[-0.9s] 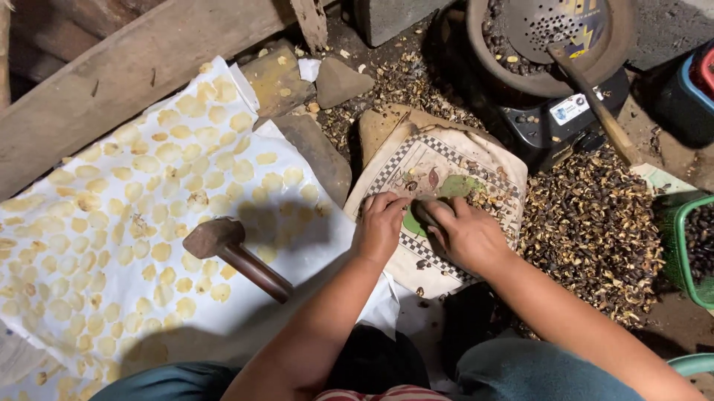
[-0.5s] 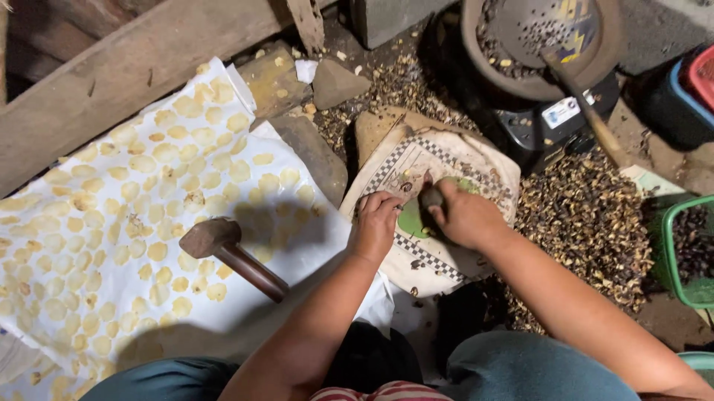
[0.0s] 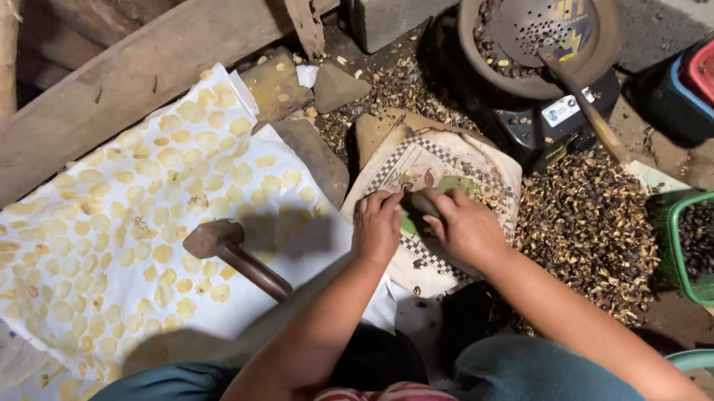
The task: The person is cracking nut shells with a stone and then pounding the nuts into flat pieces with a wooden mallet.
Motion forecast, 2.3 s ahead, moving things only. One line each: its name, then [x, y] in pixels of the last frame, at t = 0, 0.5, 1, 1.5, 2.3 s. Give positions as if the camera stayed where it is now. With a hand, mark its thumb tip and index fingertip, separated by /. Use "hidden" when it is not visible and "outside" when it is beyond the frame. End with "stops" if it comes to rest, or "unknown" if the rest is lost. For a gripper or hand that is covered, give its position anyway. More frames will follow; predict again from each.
small dark grey stone: [421, 205] [426, 211] [407, 214] [415, 218] [425, 201]
left hand: [399, 213]/[403, 196] [400, 214]/[398, 204] [387, 219]/[390, 205] [397, 219]/[396, 209] [390, 219]/[390, 210]
right hand: [430, 219]/[432, 192] [430, 230]/[437, 197] [415, 227]/[412, 198] [420, 236]/[414, 206] [424, 210]/[434, 190]

